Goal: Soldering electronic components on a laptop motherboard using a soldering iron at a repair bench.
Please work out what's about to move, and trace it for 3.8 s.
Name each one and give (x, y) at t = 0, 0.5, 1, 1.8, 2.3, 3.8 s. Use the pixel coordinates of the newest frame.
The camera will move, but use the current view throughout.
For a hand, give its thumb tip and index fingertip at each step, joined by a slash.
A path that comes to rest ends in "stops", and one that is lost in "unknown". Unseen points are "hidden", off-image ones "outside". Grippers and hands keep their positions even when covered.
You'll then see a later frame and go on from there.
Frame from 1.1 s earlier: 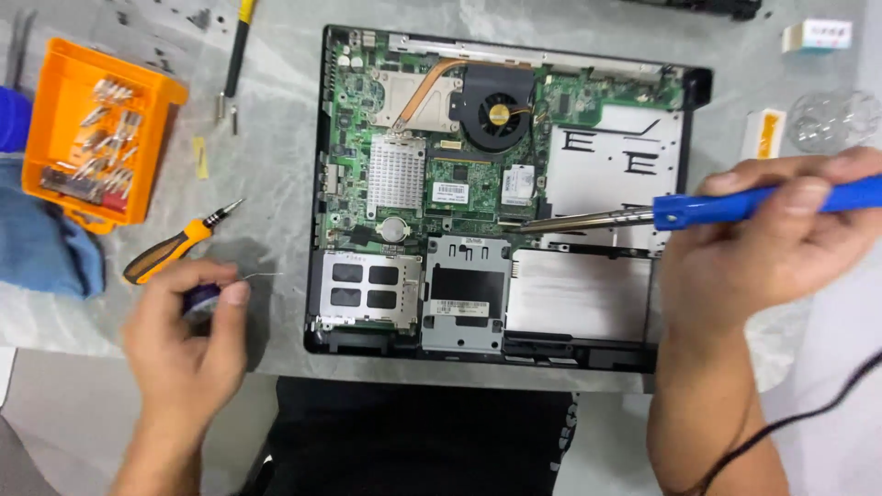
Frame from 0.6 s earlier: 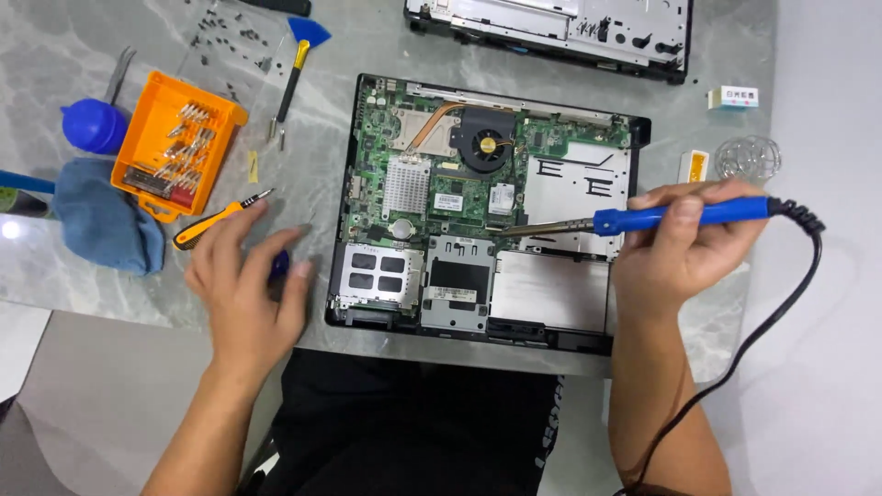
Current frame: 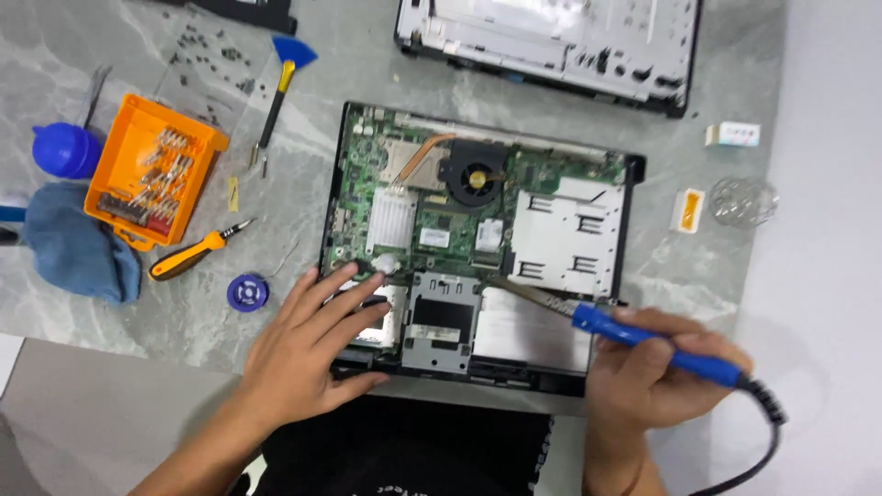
blue-handled soldering iron: (623, 332) (578, 392) (585, 337) (617, 281) stops
left hand: (391, 377)/(389, 306) (440, 394)/(429, 309) (451, 382)/(447, 290) stops
right hand: (660, 329)/(691, 343) (618, 428)/(636, 422) (644, 355)/(662, 356) (687, 269)/(675, 279) (675, 263)/(668, 278) (680, 268)/(673, 286)

